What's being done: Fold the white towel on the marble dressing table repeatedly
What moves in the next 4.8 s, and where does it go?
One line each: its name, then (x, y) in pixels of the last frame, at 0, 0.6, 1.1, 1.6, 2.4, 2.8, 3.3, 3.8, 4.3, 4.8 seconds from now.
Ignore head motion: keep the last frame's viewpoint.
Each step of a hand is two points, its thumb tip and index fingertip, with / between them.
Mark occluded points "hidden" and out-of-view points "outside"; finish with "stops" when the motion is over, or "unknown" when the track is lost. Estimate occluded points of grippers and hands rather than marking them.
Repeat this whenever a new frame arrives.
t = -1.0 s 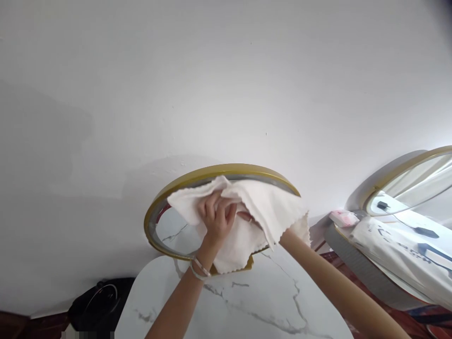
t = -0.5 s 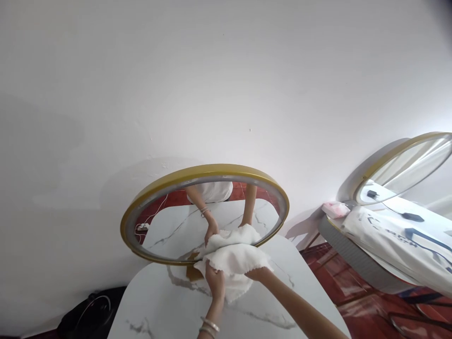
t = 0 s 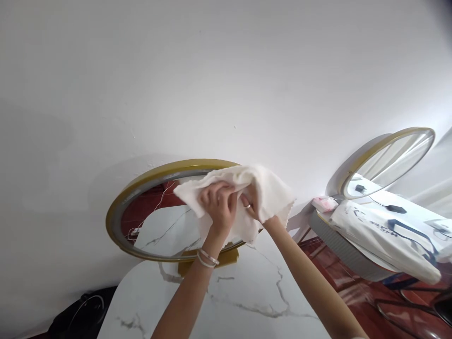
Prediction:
white towel: (240, 198) (253, 242) (241, 270) (245, 324) (246, 320) (255, 335) outside outside outside (275, 290)
left hand: (235, 190)/(234, 192) (265, 233)/(268, 236) (240, 269)/(243, 271) outside (197, 322)/(194, 308) outside/(205, 338) outside outside (235, 304)/(236, 305) (239, 282)/(238, 267)
right hand: (246, 194)/(247, 181) (259, 236)/(256, 233) (245, 267)/(241, 270) (282, 323)/(272, 297) (304, 321)/(306, 330) (295, 315)/(296, 314) (306, 309)/(305, 307) outside/(405, 330) (335, 288)/(335, 284) (291, 253)/(294, 241)

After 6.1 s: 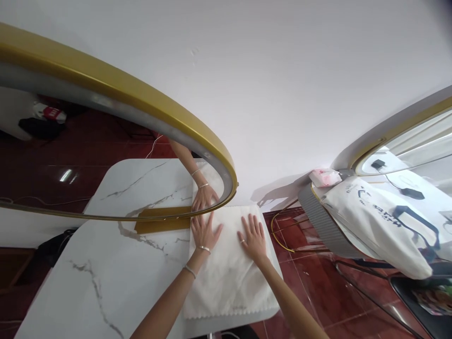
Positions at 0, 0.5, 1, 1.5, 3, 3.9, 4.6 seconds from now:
white towel: (228, 262) (238, 241) (236, 230) (231, 273) (159, 281) (119, 293) (123, 251)
left hand: (220, 225)/(212, 212) (231, 236)/(226, 221) (229, 238)/(226, 223) (227, 299)/(225, 273) (151, 249)/(148, 233) (124, 263)/(123, 244) (121, 231)/(123, 216)
right hand: (240, 232)/(242, 217) (250, 225)/(249, 214) (244, 231)/(247, 216) (233, 290)/(239, 266) outside/(127, 312) outside/(90, 320) (126, 236)/(137, 218)

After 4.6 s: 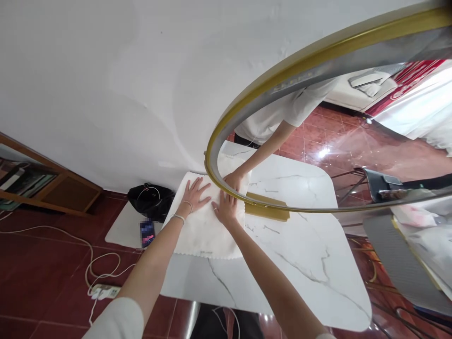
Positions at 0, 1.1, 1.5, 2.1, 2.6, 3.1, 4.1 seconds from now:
white towel: (210, 217) (201, 219) (189, 258) (248, 262) (241, 264) (305, 304) outside
left hand: (210, 199)/(211, 186) (194, 212)/(193, 204) (174, 270)/(165, 253) (237, 262)/(236, 245) (219, 241)/(207, 231) outside unknown
right hand: (213, 204)/(222, 191) (216, 214)/(210, 208) (183, 307)/(183, 266) (246, 290)/(247, 261) (236, 301)/(235, 281) (266, 295)/(279, 282) outside

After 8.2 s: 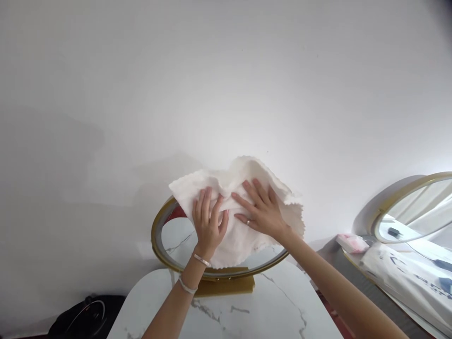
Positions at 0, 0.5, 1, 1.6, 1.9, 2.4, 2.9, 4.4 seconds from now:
white towel: (234, 212) (234, 279) (278, 217) (262, 287) (258, 303) (270, 315) outside outside
left hand: (224, 212)/(223, 198) (227, 287)/(222, 279) (268, 220)/(266, 207) (246, 302)/(246, 276) (236, 333)/(235, 301) (242, 310)/(240, 298) outside outside

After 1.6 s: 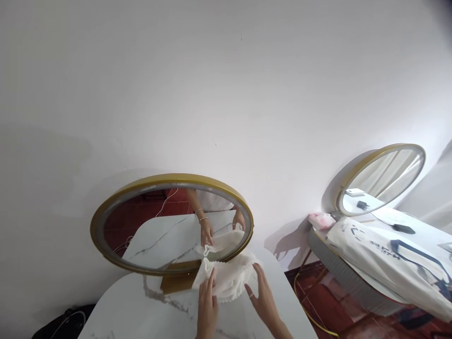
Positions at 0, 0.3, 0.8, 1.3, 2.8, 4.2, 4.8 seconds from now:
white towel: (227, 277) (223, 293) (227, 303) (240, 334) outside (257, 326) (258, 322)
left hand: (212, 293)/(213, 269) (202, 323)/(202, 294) (203, 302)/(205, 291) (215, 338)/(214, 335) outside (238, 278)/(231, 264) (238, 278)/(232, 265)
right hand: (249, 284)/(253, 265) (256, 293)/(246, 283) (263, 296)/(258, 290) (265, 301)/(273, 298) outside (250, 277)/(250, 262) (256, 282)/(255, 265)

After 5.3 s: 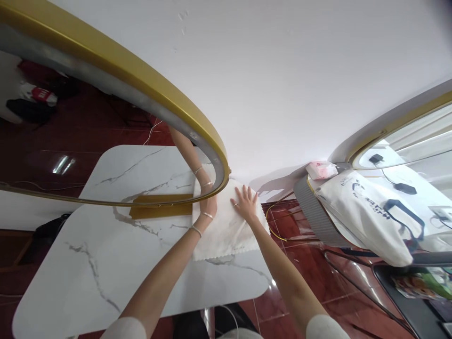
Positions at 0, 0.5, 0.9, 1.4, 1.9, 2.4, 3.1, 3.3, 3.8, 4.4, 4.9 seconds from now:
white towel: (230, 221) (228, 253) (227, 220) (226, 252) (226, 254) (183, 263) (171, 264) (158, 265) (111, 276) (110, 243) (108, 241)
left hand: (217, 197)/(217, 191) (218, 266)/(220, 248) (219, 231)/(217, 216) (205, 256)/(204, 243) (206, 226)/(204, 213) (172, 234)/(165, 219) (171, 252)/(169, 236) (159, 263)/(155, 245) (95, 304)/(87, 284) (88, 257)/(86, 240) (112, 216)/(111, 203)
right hand: (234, 200)/(237, 189) (240, 257)/(248, 238) (236, 223)/(242, 209) (234, 263)/(238, 244) (230, 257)/(238, 237) (195, 251)/(203, 233) (179, 236)/(187, 219) (168, 234)/(172, 217) (125, 246)/(127, 228) (116, 214)/(126, 201) (112, 240)/(115, 223)

